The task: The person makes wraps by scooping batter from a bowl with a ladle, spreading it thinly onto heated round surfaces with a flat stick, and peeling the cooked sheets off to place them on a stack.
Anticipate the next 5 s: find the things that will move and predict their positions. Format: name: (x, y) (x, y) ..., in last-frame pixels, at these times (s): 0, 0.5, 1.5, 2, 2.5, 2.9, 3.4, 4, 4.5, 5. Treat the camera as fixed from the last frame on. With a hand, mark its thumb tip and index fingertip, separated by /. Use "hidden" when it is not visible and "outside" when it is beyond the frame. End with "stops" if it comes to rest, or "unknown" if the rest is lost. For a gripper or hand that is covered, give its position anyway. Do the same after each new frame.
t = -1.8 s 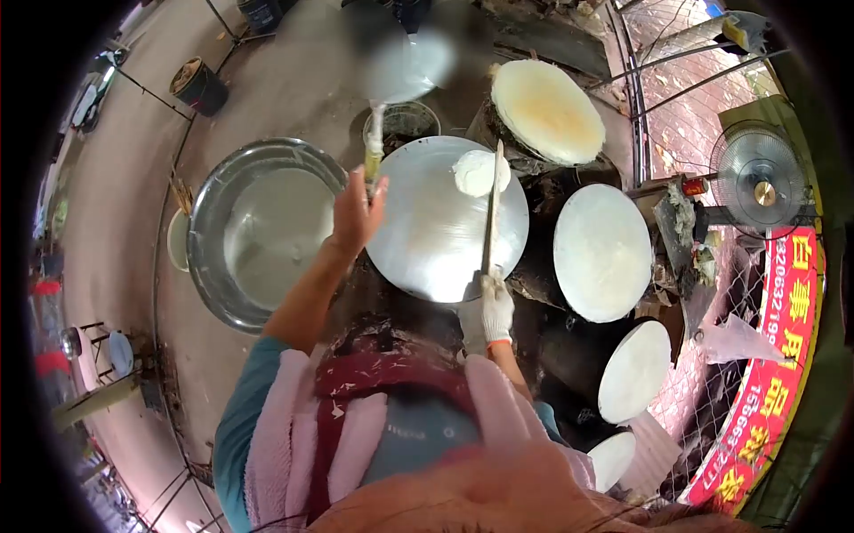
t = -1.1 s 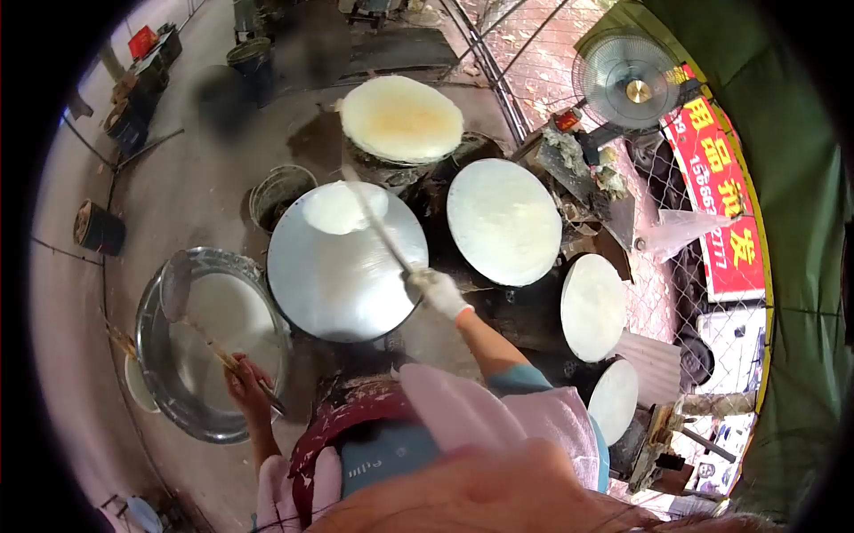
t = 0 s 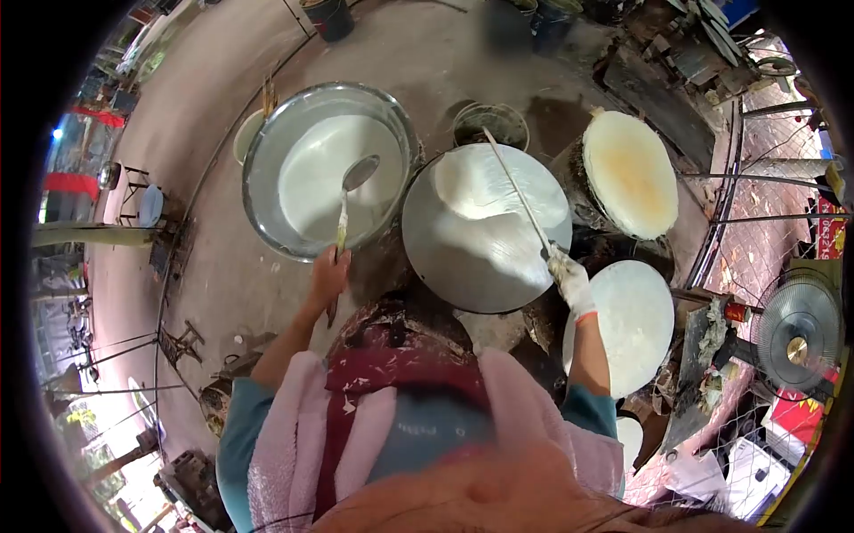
metal ladle: (343, 220) (406, 201) (286, 214) (313, 239) (347, 269) (341, 265) (368, 271) (422, 231) (457, 246) (420, 229)
flat wooden spreading stick: (522, 200) (517, 232) (458, 241) (504, 265) (507, 290) (555, 218) (525, 294) (525, 283) (472, 289) (500, 289)
left hand: (347, 255)/(344, 261) (387, 228)/(382, 221) (277, 253)/(276, 256) (309, 282)/(307, 282) (347, 310)/(346, 315) (345, 311)/(344, 313) (367, 314)/(366, 317) (420, 269)/(416, 276) (460, 265)/(456, 269) (400, 229)/(400, 235)
right hand: (550, 262)/(549, 249) (548, 263)/(537, 256) (420, 285)/(422, 291) (477, 313)/(478, 319) (500, 323)/(504, 323) (555, 275)/(574, 271) (511, 335)/(514, 326) (521, 340)/(521, 330) (449, 338)/(454, 329) (458, 338)/(462, 331)

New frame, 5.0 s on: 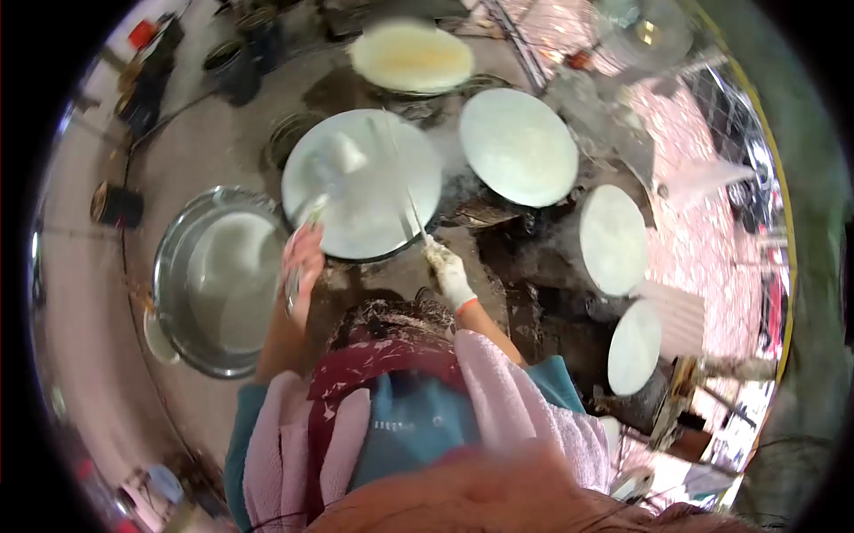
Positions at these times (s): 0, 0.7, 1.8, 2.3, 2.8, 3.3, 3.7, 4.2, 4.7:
metal ladle: (316, 211) (442, 181) (301, 227) (303, 288) (292, 325) (257, 289) (266, 289) (282, 339) (150, 342)
flat wooden spreading stick: (410, 197) (595, 167) outside (351, 27) (354, 82) (362, 151) (352, 249) (347, 335) (368, 249)
thin round wrap: (518, 147) (518, 147) (514, 102) (403, 59) (412, 55) stops
left hand: (305, 227)/(308, 227) (423, 198)/(443, 197) (294, 248)/(307, 241) (314, 311)/(321, 298) (295, 343)/(306, 331) (261, 305)/(259, 309) (265, 298)/(269, 309) (281, 347)/(290, 357) (147, 351)/(160, 346)
right hand: (424, 256)/(422, 252) (570, 193)/(571, 191) (547, 46)/(547, 41) (415, 17)/(406, 12) (401, 74)/(396, 63) (414, 192)/(415, 174) (395, 299)/(398, 274) (400, 365)/(404, 356) (411, 334)/(410, 307)

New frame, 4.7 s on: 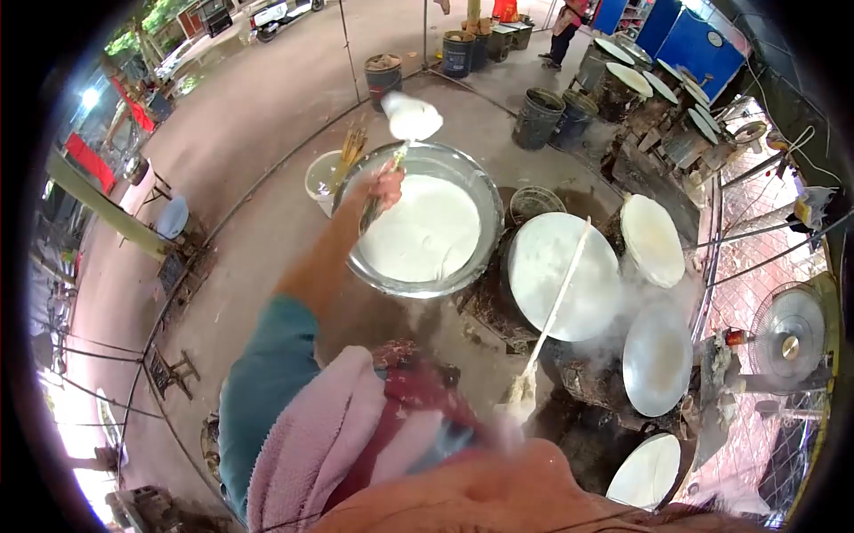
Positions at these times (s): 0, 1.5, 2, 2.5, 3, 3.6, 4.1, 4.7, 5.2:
metal ladle: (398, 156) (688, 335) (648, 289) (650, 291) (634, 312) (624, 329) (649, 316) (645, 352) (607, 280)
flat wooden spreading stick: (556, 306) (679, 388) (676, 367) (686, 376) (679, 358) (675, 373) (676, 361) (671, 379) (651, 370)
left hand: (387, 155)/(398, 167) (672, 351)/(676, 339) (619, 331)/(625, 323) (643, 319)/(637, 321) (627, 335)/(625, 338) (621, 349)/(614, 351) (637, 326)/(634, 321) (630, 360)/(624, 353) (592, 302)/(587, 304)
right hand: (516, 378)/(531, 366) (661, 406)/(652, 404) (663, 399)/(660, 398) (672, 407)/(668, 406) (675, 393)/(670, 390) (680, 396)/(678, 389) (680, 395)/(677, 389) (652, 407)/(647, 404) (625, 383)/(614, 388)

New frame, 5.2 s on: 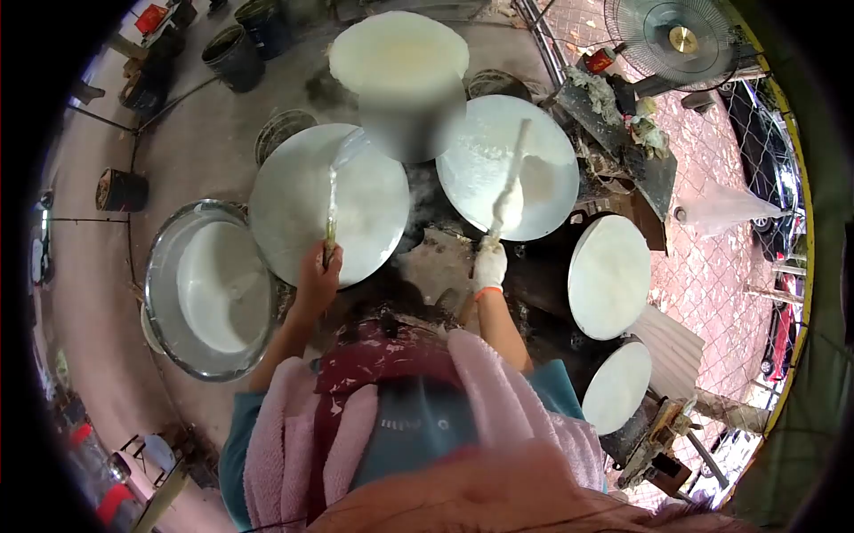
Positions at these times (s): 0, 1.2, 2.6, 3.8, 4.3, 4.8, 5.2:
metal ladle: (332, 207) (449, 235) (525, 174) (655, 206) (646, 241) (661, 225) (670, 275)
flat wooden spreading stick: (508, 193) (550, 186) (551, 211) (641, 345) (669, 311) (696, 357) (646, 511)
thin round wrap: (608, 277) (608, 277) (608, 277) (608, 277) (614, 278) (651, 300) (596, 475)
left hand: (338, 250)/(337, 256) (458, 278)/(453, 286) (525, 194)/(520, 197) (635, 205)/(648, 223) (634, 237)/(641, 253) (651, 219)/(653, 230) (667, 261)/(667, 277)
right hand: (487, 235)/(482, 245) (566, 245)/(579, 234) (542, 269)/(537, 261) (610, 347)/(620, 349) (640, 320)/(645, 322) (676, 346)/(677, 347) (616, 514)/(616, 514)

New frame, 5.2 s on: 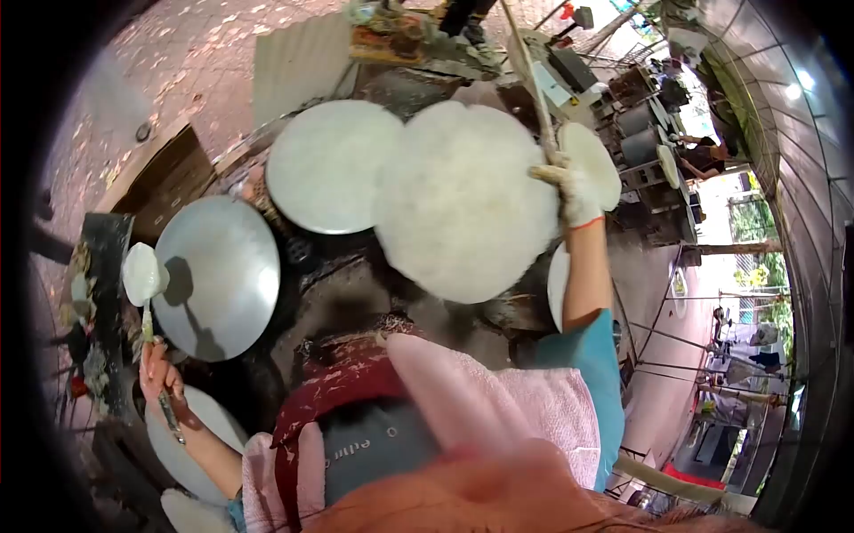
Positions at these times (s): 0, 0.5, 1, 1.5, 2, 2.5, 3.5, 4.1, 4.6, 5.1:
metal ladle: (147, 326) (190, 233) (182, 227) (208, 241) (120, 312) (159, 380) (189, 412) (210, 424) (185, 371) (250, 378)
flat wooden spreading stick: (536, 100) (598, 113) (558, 137) (364, 155) (227, 253) (190, 275) (196, 268) (221, 262) (196, 253) (236, 269)
thin round wrap: (466, 203) (596, 161) (587, 163) stops
left hand: (142, 349)/(152, 342) (172, 258)/(186, 237) (176, 241)/(175, 229) (218, 244)/(220, 252) (145, 334)/(139, 335) (183, 396)/(189, 403) (211, 412)/(220, 416) (230, 423)/(237, 428) (204, 385)/(204, 394) (269, 408)/(265, 410)
right hand: (536, 172)/(537, 161) (624, 140)/(623, 137) (576, 163)/(584, 161) (409, 194)/(406, 181) (255, 290)/(257, 287) (237, 296)/(242, 294) (235, 253)/(240, 254) (245, 224)/(240, 230) (238, 215)/(232, 219) (292, 279)/(287, 282)

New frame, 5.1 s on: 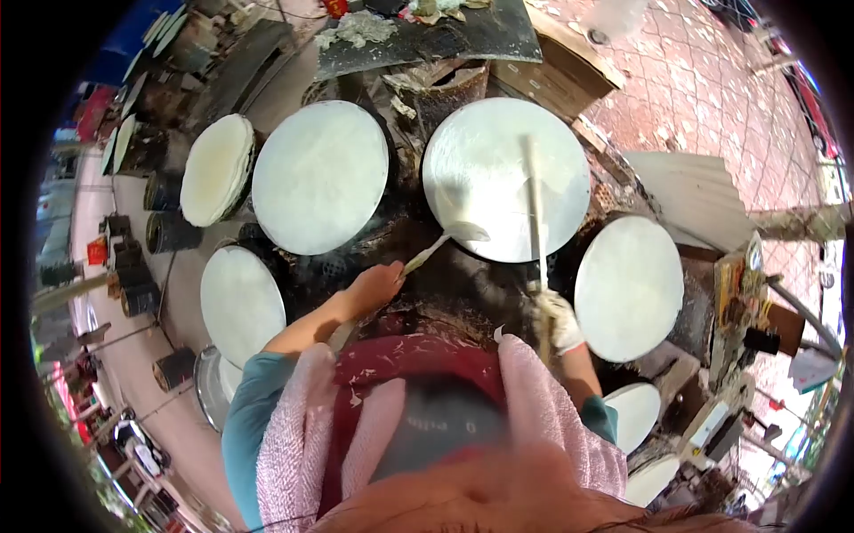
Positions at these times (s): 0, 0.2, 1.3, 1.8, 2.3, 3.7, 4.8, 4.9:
metal ladle: (424, 255) (374, 208) (363, 252) (383, 246) (418, 246) (502, 164) (645, 391) (651, 381)
flat wooden spreading stick: (538, 227) (445, 194) (531, 216) (568, 182) (569, 245) (489, 242) (678, 411) (693, 429)
thin round wrap: (632, 416) (632, 416) (632, 416) (632, 416) (632, 416) (632, 416) (653, 497) (666, 501)
left hand: (398, 280)/(392, 274) (364, 250)/(358, 247) (376, 290)/(376, 298) (392, 286)/(391, 292) (421, 287)/(417, 296) (471, 172)/(479, 192) (633, 393)/(625, 404) (640, 383)/(630, 394)
right hand: (541, 295)/(535, 288) (439, 244)/(433, 243) (543, 288)/(547, 290) (568, 246)/(588, 240) (545, 291)/(547, 282) (488, 308)/(492, 296) (636, 444)/(644, 441) (652, 462)/(662, 458)

